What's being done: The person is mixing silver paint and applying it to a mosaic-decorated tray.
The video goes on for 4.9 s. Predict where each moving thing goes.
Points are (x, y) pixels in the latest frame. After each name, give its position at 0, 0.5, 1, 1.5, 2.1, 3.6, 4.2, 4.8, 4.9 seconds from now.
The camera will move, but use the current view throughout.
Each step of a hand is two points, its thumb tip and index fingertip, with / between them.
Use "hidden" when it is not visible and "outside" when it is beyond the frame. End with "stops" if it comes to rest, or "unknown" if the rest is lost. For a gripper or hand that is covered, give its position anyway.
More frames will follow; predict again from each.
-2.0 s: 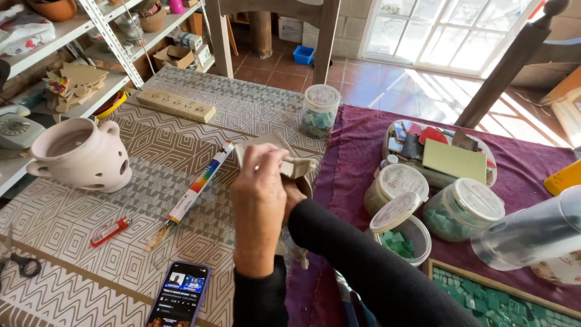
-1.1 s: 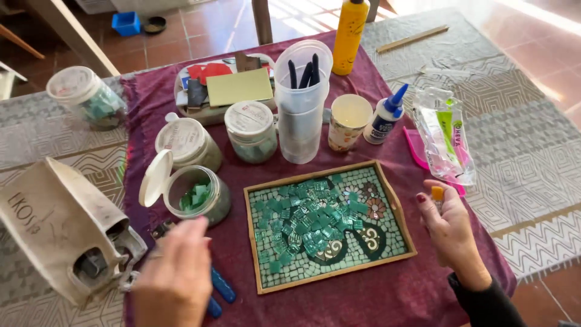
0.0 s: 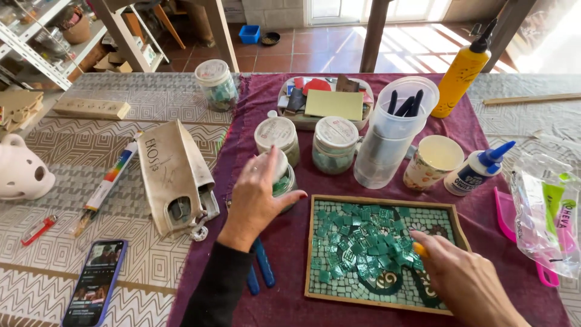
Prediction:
orange-bristled paintbrush: (421, 250) (309, 174) (322, 118) (318, 126) (317, 128) (244, 79) (261, 108) (456, 226) (526, 243)
jar of dark green tiles: (280, 180) (267, 173) (270, 182) (270, 182) (270, 182) (276, 181) (236, 149) (240, 119) (239, 121)
jar of olive green tiles: (277, 140) (277, 140) (286, 142) (278, 128) (284, 135) (201, 110) stops
jar of pale teal tiles: (334, 144) (334, 144) (329, 157) (323, 156) (327, 152) (245, 85) (251, 83) stops
small maroon paint bottle: (272, 115) (272, 115) (272, 115) (272, 115) (272, 115) (272, 115) (331, 151) (424, 208) (487, 225)
left hand: (305, 196)/(275, 148) (296, 190)/(291, 162) (289, 120)/(278, 107) (307, 138)/(289, 107) (292, 147)/(283, 97) (254, 209)/(265, 163) (249, 165)/(223, 119) (254, 136)/(221, 102) (265, 149)/(243, 111)
right hand: (425, 262)/(418, 233) (325, 171)/(326, 146) (329, 122)/(336, 127) (312, 126)/(332, 118) (306, 133)/(336, 109) (246, 102)/(247, 62) (266, 117)/(273, 111) (426, 218)/(449, 190) (480, 234)/(512, 210)

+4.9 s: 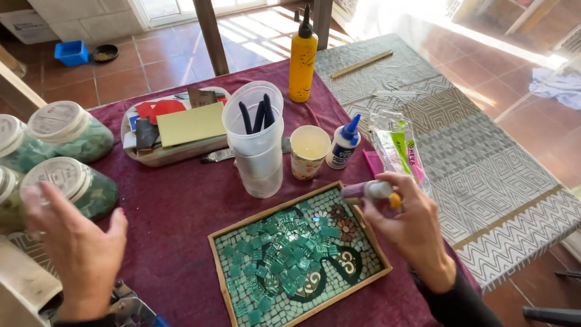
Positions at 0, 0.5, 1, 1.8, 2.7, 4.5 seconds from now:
beige canvas tool bag: (23, 286) (23, 286) (23, 286) (23, 286) (23, 286) outside
orange-bristled paintbrush: (395, 201) (401, 203) (352, 208) (355, 237) (406, 201) (276, 247)
blue-handled tile nippers: (136, 309) (136, 309) (136, 309) (136, 309) (130, 326) (233, 280)
wooden mosaic tray: (296, 257) (298, 260) (293, 265) (271, 267) (330, 228) (282, 249)
small maroon paint bottle: (366, 192) (384, 195) stops
left hand: (119, 215)/(55, 184) (223, 271)/(214, 255) (212, 281)/(212, 256) (183, 311)/(161, 281) outside/(155, 322) outside
right hand: (363, 207)/(376, 177) (384, 206)/(409, 173) (352, 216)/(340, 196) (348, 246)/(340, 223) (392, 211)/(382, 197) (276, 269)/(265, 269)

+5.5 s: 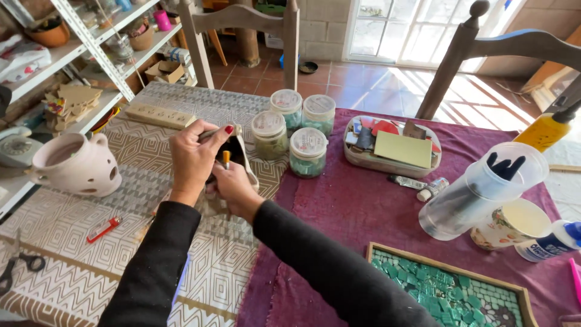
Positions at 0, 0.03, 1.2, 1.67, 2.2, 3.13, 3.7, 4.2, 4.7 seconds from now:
beige canvas tool bag: (227, 159) (231, 155) (352, 176) stops
orange-bristled paintbrush: (226, 160) (223, 157) outside (537, 324) (470, 260) (494, 191) (409, 264) (403, 270) (404, 269)
wooden mosaic tray: (449, 291) (449, 291) (442, 318) (421, 286) (314, 248) (297, 218) (302, 194) (312, 177) (330, 171)
pile of loose green tiles: (427, 287) (427, 287) (427, 287) (390, 268) (299, 234) (306, 211) (362, 203) (360, 197) (372, 203)
left hand: (233, 130)/(224, 138) (233, 128)/(224, 137) (364, 285)/(357, 272) (330, 263)/(330, 240) (257, 241)/(256, 226) (252, 210)/(248, 206) (276, 185)/(257, 183) (294, 169)/(274, 166) (295, 174)/(296, 157)
right hand: (214, 163)/(213, 171) (212, 160)/(209, 168) outside (524, 323)/(521, 301) (454, 240)/(471, 225) (484, 189)/(509, 160) (411, 267)/(409, 250) (405, 266)/(404, 255) (405, 270)/(406, 254)

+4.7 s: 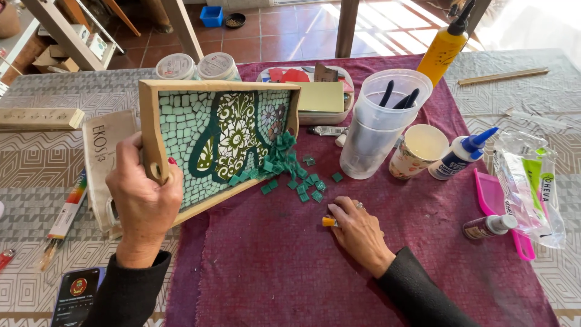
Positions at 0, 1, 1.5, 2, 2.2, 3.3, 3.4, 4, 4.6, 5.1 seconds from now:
orange-bristled paintbrush: (331, 223) (339, 220) (446, 267) (434, 278) (445, 272) (429, 217) (430, 223) (446, 254) stops
wooden mosaic tray: (221, 145) (223, 142) (288, 238) (343, 257) (347, 256) (359, 251) stops
small maroon paint bottle: (488, 227) (488, 227) (488, 227) (488, 227) (488, 227) (488, 227) (488, 227) (488, 227) (488, 227) (512, 239)
small silver paint bottle: (341, 140) (341, 140) (341, 140) (341, 140) (341, 140) hidden hidden (305, 135) (302, 184) (358, 205)
small metal glue tube: (326, 131) (326, 131) (326, 131) (326, 131) (326, 131) hidden hidden (302, 158) stops
clear and green plastic wrapper: (529, 186) (529, 186) (529, 186) (529, 186) (529, 186) (529, 186) (529, 186) (531, 174) outside outside
left hand: (166, 161)/(156, 142) (160, 194)/(139, 181) (219, 246)/(208, 208) (279, 249)/(272, 218) (285, 248)/(266, 211) (329, 140)/(329, 134) (328, 145)/(330, 135) (296, 141)/(292, 129) (295, 156)/(318, 159) (368, 230)/(366, 194)
right hand: (332, 223)/(331, 208) (345, 226)/(341, 206) (426, 260)/(407, 238) (426, 277)/(428, 256) (424, 273)/(431, 258) (430, 243)/(429, 233) (433, 252)/(434, 244) (523, 208)/(559, 192) outside (501, 249)/(539, 213)

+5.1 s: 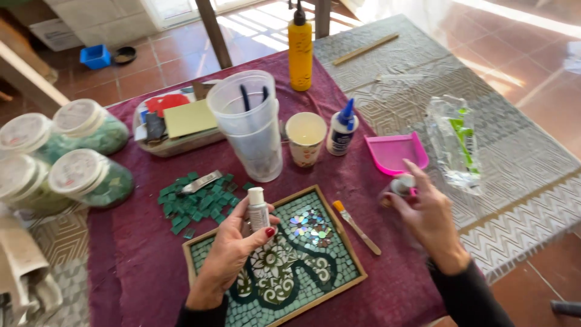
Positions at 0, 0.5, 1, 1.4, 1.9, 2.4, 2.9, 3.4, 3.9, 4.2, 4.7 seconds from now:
small maroon paint bottle: (398, 189) (447, 214) (460, 211) stops
small silver paint bottle: (259, 211) (185, 194) (138, 210) (256, 212) (344, 238) (345, 264) (259, 208) (273, 176) (269, 185) (269, 191) (269, 191)
small pink dustpan: (397, 153) (397, 153) (385, 152) (375, 188) (393, 187) (393, 187) (381, 189) (391, 148) (402, 103) (392, 117) (361, 184)
left hand: (271, 233)/(264, 197) (204, 209)/(188, 187) (155, 209)/(147, 202) (265, 225)/(258, 201) (334, 245)/(342, 231) (326, 262)/(340, 259) (271, 219)/(262, 195) (276, 190)/(269, 173) (272, 199)/(259, 175) (275, 200)/(254, 175) (354, 246)/(353, 176)
right hand: (390, 201)/(405, 160) (440, 198)/(470, 165) (381, 183)/(380, 178) (404, 205)/(388, 198) (359, 241)/(346, 236) (357, 266)/(363, 270) (418, 197)/(414, 187) unknown

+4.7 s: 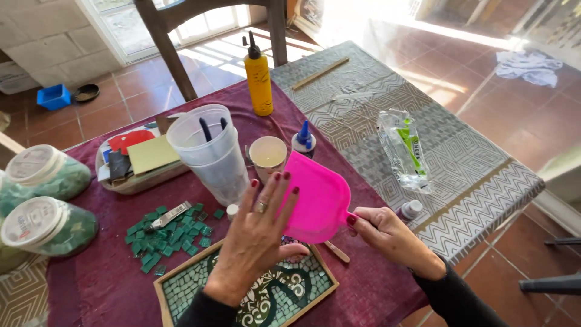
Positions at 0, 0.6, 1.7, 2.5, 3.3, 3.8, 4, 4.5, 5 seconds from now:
small silver paint bottle: (232, 213) (232, 213) (232, 213) (238, 218) (321, 275) (324, 284) (324, 289) (308, 268) (303, 196)
small pink dustpan: (313, 198) (350, 201) (352, 177) (327, 202) (327, 202) (327, 202) (327, 202) (327, 202) (333, 204)
left hand: (314, 257)/(303, 191) (314, 249)/(313, 211) (185, 236)/(183, 211) (253, 224)/(242, 207) (320, 282)/(317, 253) (333, 301)/(330, 265) (332, 306)/(331, 271) (321, 283)/(311, 242) (310, 206)/(302, 182)
right hand: (350, 221)/(356, 238) (391, 229)/(383, 235) (371, 225)/(365, 213) (309, 245)/(303, 224) (326, 268)/(339, 269) (334, 267)/(346, 276) (333, 271)/(346, 280) (335, 265)/(342, 280) (341, 211)/(334, 178)

